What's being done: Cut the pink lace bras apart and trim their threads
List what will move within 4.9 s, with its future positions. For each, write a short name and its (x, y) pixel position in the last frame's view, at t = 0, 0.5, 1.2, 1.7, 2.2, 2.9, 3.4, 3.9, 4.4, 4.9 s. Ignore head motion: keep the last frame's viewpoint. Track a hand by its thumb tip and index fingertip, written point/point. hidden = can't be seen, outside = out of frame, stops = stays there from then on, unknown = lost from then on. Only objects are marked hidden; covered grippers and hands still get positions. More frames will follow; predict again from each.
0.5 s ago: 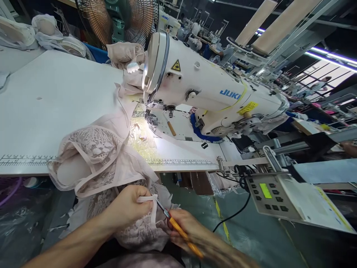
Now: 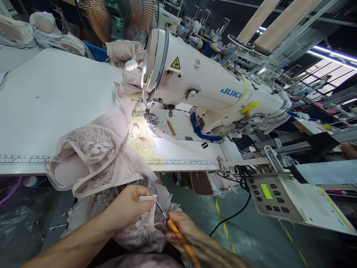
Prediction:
red and orange handled scissors: hidden (172, 212) (175, 218) (173, 217) (175, 219) (177, 217) (173, 219) (175, 219) (170, 216) (163, 213)
pink lace bra: (143, 229) (144, 227) (147, 224) (149, 224) (150, 227) (151, 226) (154, 229) (154, 228) (155, 225) (145, 228)
left hand: (159, 203)/(147, 206) (157, 202)/(147, 207) (150, 202)/(144, 212) (152, 205)/(148, 213) (159, 208)/(146, 218) (156, 206)/(146, 213) (159, 212)/(150, 219) (160, 211)/(146, 220) (156, 206)/(151, 211) (149, 206)/(148, 209)

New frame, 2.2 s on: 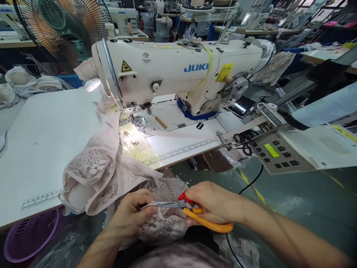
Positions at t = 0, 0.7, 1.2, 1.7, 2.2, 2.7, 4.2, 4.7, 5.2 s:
red and orange handled scissors: (189, 208) (189, 206) (188, 209) (189, 208) (181, 207) (172, 207) hidden hidden (239, 176)
pink lace bra: (160, 223) (160, 223) (163, 224) (163, 223) (163, 220) (157, 226) (138, 252) (164, 223) (169, 227)
left hand: (162, 205)/(157, 216) (160, 204)/(154, 213) (162, 209)/(159, 216) (163, 207)/(157, 219) (159, 204)/(159, 209) (155, 205)/(156, 208) (124, 237)/(133, 233) (147, 264)/(138, 210) outside
right hand: (185, 227)/(195, 212) (183, 222)/(195, 209) (182, 223)/(192, 211) (185, 218)/(198, 208) unknown

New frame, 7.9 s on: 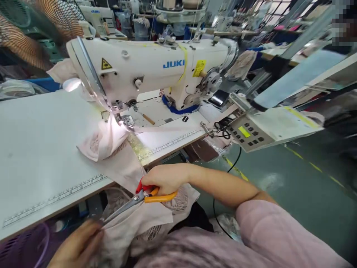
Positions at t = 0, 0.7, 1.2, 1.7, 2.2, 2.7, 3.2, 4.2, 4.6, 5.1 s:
red and orange handled scissors: (142, 197) (135, 193) (131, 199) (151, 188) (162, 220) (156, 219) (159, 207) (153, 212) (150, 217) (170, 214)
pink lace bra: hidden (147, 217) (151, 216) (145, 221) (133, 228) (133, 229) (141, 232) (139, 234) (129, 233) (125, 236)
right hand: (150, 196)/(153, 193) (146, 196)/(151, 190) (145, 199)/(149, 194) (141, 208)/(144, 190) (160, 245)/(167, 224) (150, 242)/(161, 224) (149, 228)/(157, 215) (157, 211)/(158, 211) (154, 223)/(159, 212) (167, 220)/(173, 213)

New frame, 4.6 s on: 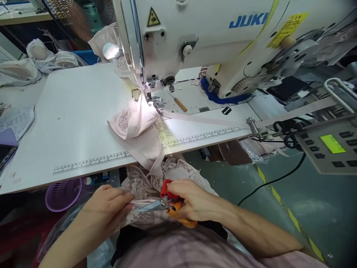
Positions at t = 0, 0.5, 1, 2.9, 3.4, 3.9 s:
red and orange handled scissors: (168, 203) (189, 207) (201, 181) hidden (191, 196) (172, 202)
pink lace bra: (148, 212) (148, 213) (170, 214) (160, 210) (154, 211) (135, 227)
left hand: (128, 201)/(137, 201) (128, 188)/(129, 174) (159, 188)/(158, 166) (162, 180)/(153, 183) (153, 183)/(149, 187) (130, 200)/(129, 203)
right hand: (171, 209)/(179, 203) (184, 211)/(194, 208) (180, 188)/(179, 181) unknown

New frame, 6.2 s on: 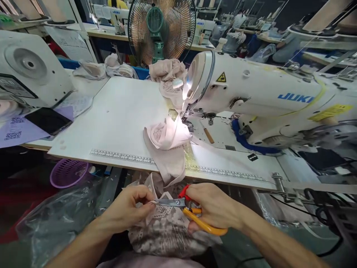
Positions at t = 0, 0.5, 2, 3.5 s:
red and orange handled scissors: (187, 207) (189, 206) (213, 213) (209, 218)
pink lace bra: (162, 231) (162, 225) (169, 222) (172, 215)
right hand: (178, 227)/(188, 206) (180, 228)/(194, 208) (204, 215)/(214, 217) (199, 223)/(208, 218)

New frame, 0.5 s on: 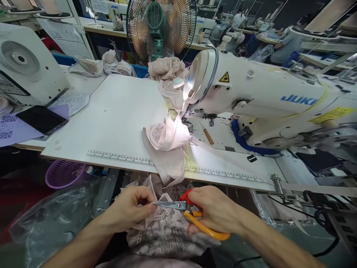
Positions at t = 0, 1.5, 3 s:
red and orange handled scissors: (189, 209) (213, 216) (208, 221)
pink lace bra: (162, 231) (168, 226) (171, 218)
right hand: (180, 232)/(194, 212) (204, 219)/(214, 221) (199, 226)/(207, 221)

